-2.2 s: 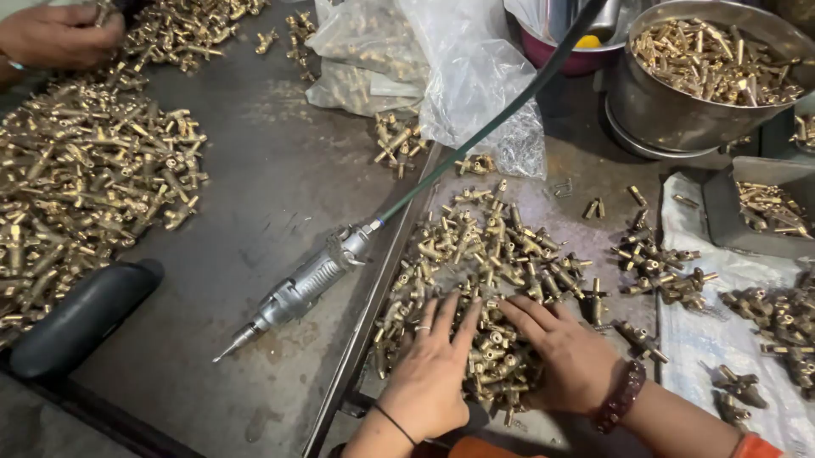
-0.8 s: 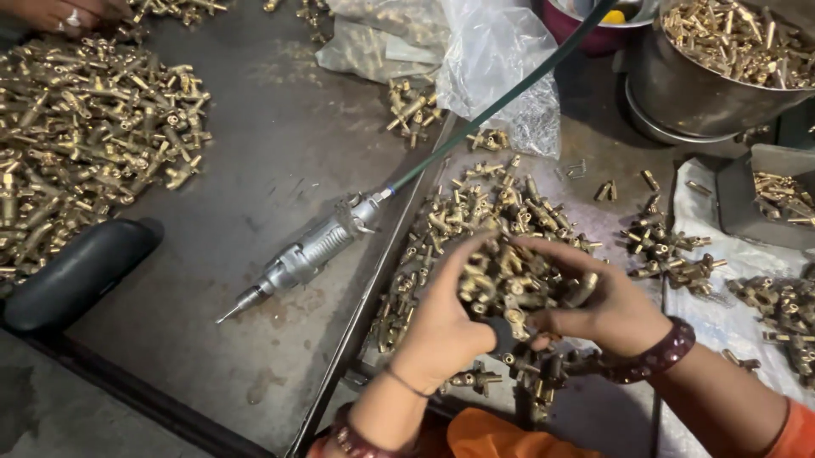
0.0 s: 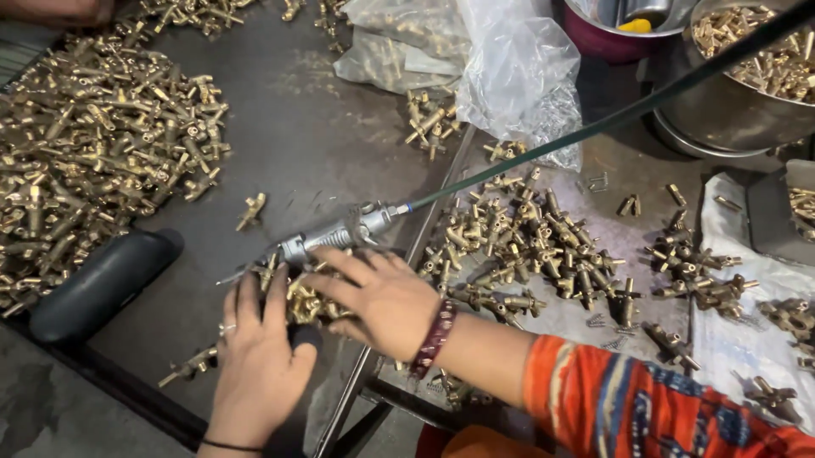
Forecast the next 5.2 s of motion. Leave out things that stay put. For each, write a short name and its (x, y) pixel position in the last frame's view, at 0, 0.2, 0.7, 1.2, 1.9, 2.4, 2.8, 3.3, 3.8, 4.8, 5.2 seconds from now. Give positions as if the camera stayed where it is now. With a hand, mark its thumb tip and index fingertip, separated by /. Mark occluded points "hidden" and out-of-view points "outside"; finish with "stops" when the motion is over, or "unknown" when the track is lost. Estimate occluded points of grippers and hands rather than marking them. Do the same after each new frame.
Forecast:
bunch of brass valve fittings: (516, 242) (516, 242) (494, 257) (485, 274) (492, 308) (496, 308) (499, 304) (510, 309) (510, 309) (500, 296) (497, 294)
left hand: (304, 343)/(275, 271) (325, 359)/(288, 282) (466, 408)/(422, 332) (453, 417)/(407, 317) (442, 370)/(444, 278) (449, 365)/(449, 273) (447, 362)/(448, 273) (451, 368)/(448, 275) (452, 368)/(448, 276) (451, 350)/(464, 260) (471, 336)/(472, 249)
right hand: (338, 334)/(304, 280) (448, 270)/(443, 243) (532, 235)/(533, 203) (488, 211)/(500, 180) (567, 364)/(484, 262) (558, 347)/(488, 259) (553, 376)/(526, 354) (606, 332)/(599, 309) (631, 334)/(624, 308) (534, 337)/(501, 243) (529, 332)/(502, 241)

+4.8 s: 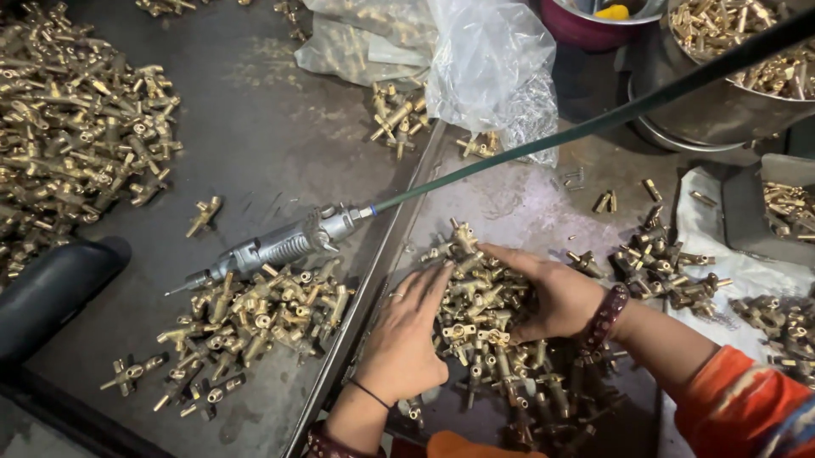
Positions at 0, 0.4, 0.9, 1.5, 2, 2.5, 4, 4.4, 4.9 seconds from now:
bunch of brass valve fittings: (481, 299) (478, 297) (482, 288) (245, 319) (246, 349) (246, 349) (246, 349) (246, 349) hidden
bunch of brass valve fittings: (535, 375) (535, 375) (535, 375) (535, 375) (535, 375) (483, 355) (487, 297) (406, 286) (231, 358)
left hand: (432, 358)/(443, 263) (452, 342)/(451, 252) (482, 336)/(457, 236) (255, 369)/(196, 302) (419, 421)/(430, 356) (483, 395)/(448, 299) (480, 317)/(481, 264) (404, 331)/(388, 241) (249, 400)/(208, 310)
right hand: (517, 340)/(481, 243) (511, 336)/(482, 242) (516, 330)/(486, 237) (295, 352)/(225, 279) (459, 258)/(444, 243) (498, 381)/(459, 317) (499, 329)/(489, 271) (424, 333)/(390, 239) (490, 294)/(472, 265)

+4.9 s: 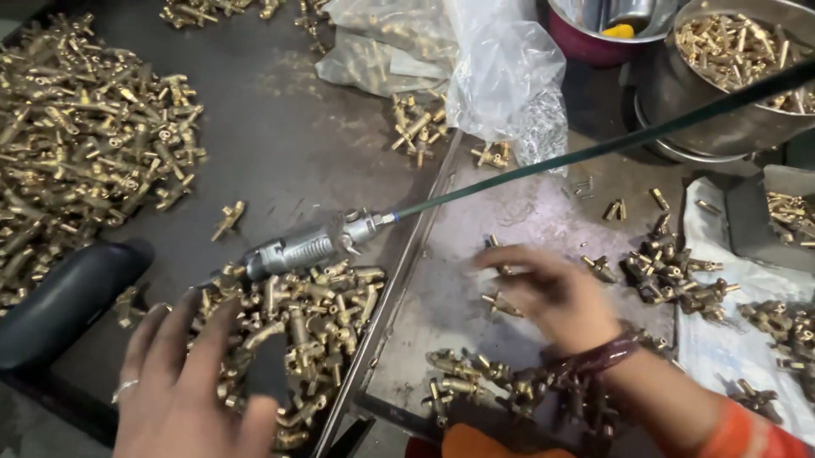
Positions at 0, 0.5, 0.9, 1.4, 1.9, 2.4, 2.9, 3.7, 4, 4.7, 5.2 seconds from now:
silver pneumatic screwdriver: (307, 248) (307, 248) (307, 248) (307, 248) (307, 248) (307, 248) (307, 248) (307, 248) (310, 221) (287, 145) (278, 166)
bunch of brass valve fittings: (528, 385) (528, 385) (528, 385) (548, 366) (548, 372) (527, 361) (511, 325) (306, 314) stops
left hand: (266, 388)/(229, 299) (434, 420)/(425, 326) (468, 370)/(453, 289) (474, 394)/(476, 326) (481, 384)/(486, 306) (482, 378)/(479, 295) (490, 345)/(492, 287) (295, 300)/(281, 213) (345, 232)/(351, 198) (323, 112)/(328, 82) (456, 413)/(459, 399)
right hand: (501, 289)/(483, 262) (552, 251)/(545, 230) (499, 243)/(493, 225) (620, 448)/(527, 332) (565, 388)/(497, 303) (535, 392)/(492, 300) (523, 347)/(497, 291) (396, 308)/(362, 264) (580, 357)/(563, 327) (662, 400)/(662, 377) (625, 370)/(598, 341)

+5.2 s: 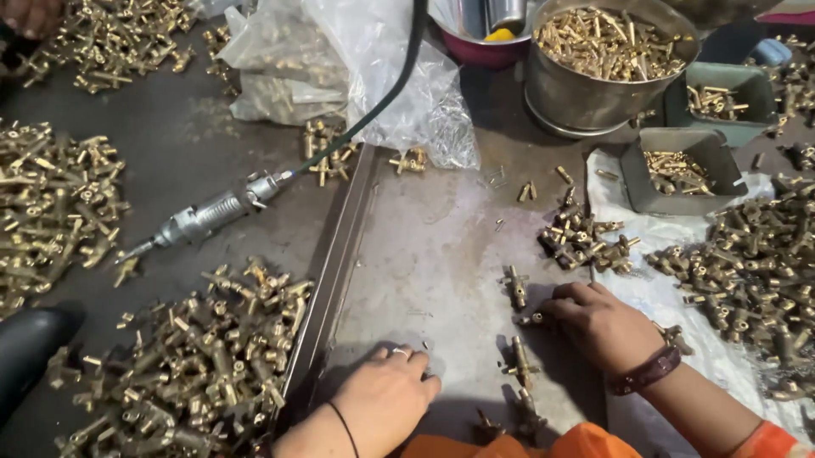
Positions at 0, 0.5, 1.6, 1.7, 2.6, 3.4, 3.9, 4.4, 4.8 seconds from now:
bunch of brass valve fittings: (525, 363) (525, 363) (529, 347) (545, 335) (478, 320) (119, 421) (137, 438) hidden hidden
left hand: (420, 401)/(421, 388) (444, 367)/(453, 339) (455, 347)/(469, 342) (487, 359)/(482, 363) (409, 309)/(463, 293) (2, 443)/(68, 381) (210, 435)/(113, 398) outside (440, 323)/(463, 309)
right hand: (568, 325)/(540, 305) (560, 297)/(560, 287) (516, 371)/(516, 328) (534, 356)/(533, 317) (595, 266)/(501, 249) unknown

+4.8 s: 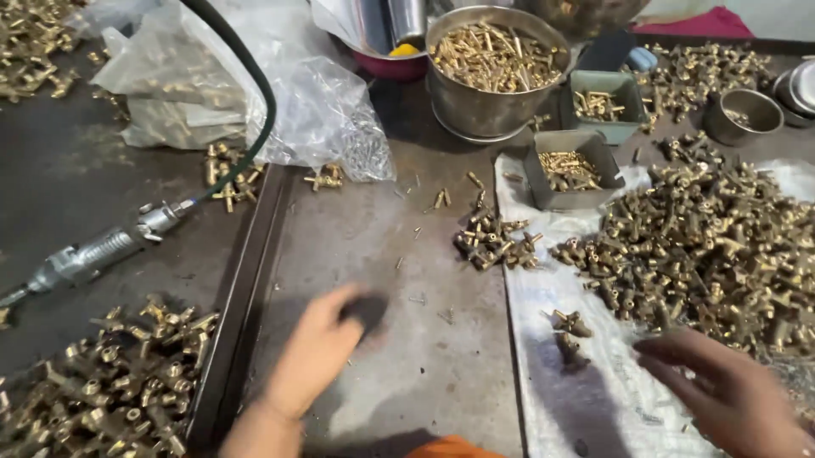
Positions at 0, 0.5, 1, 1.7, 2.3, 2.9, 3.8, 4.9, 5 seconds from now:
small cluster of brass fittings: (495, 240) (495, 240) (481, 225) (408, 229) (378, 228) stops
left hand: (382, 336)/(404, 320) (482, 257)/(499, 255) (473, 249)/(464, 204) (392, 262)/(393, 208) (434, 341)/(389, 274) (437, 305)/(405, 247) (354, 346)/(343, 315) (347, 448)/(340, 411) (356, 449)/(344, 409)
right hand: (617, 339)/(612, 311) (538, 276)/(535, 242) (495, 254)/(467, 194) (410, 260)/(411, 212) (444, 193)/(438, 168) (454, 289)/(431, 256) (419, 368)/(404, 326) (634, 354)/(645, 329) (564, 368)/(544, 334)

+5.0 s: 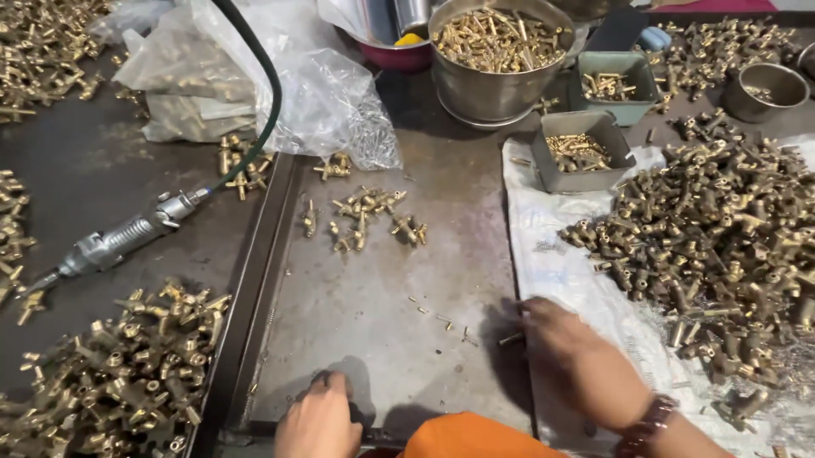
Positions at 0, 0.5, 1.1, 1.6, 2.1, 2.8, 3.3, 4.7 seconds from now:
single brass valve fitting: (575, 326) (575, 326) (575, 326) (575, 326) (575, 326) (575, 326) hidden (522, 338)
left hand: (349, 430)/(337, 392) (576, 425)/(612, 336) (398, 350)/(409, 334) (400, 314)/(412, 290) (349, 428)/(346, 389) (414, 400)/(407, 399) (584, 367)/(587, 335) (519, 354)/(529, 331)
right hand: (549, 344)/(529, 312) (680, 289)/(677, 269) (479, 375)/(452, 342) (528, 363)/(510, 345) (428, 334)/(418, 299) (516, 392)/(500, 375) (684, 306)/(686, 289) (547, 343)/(546, 322)

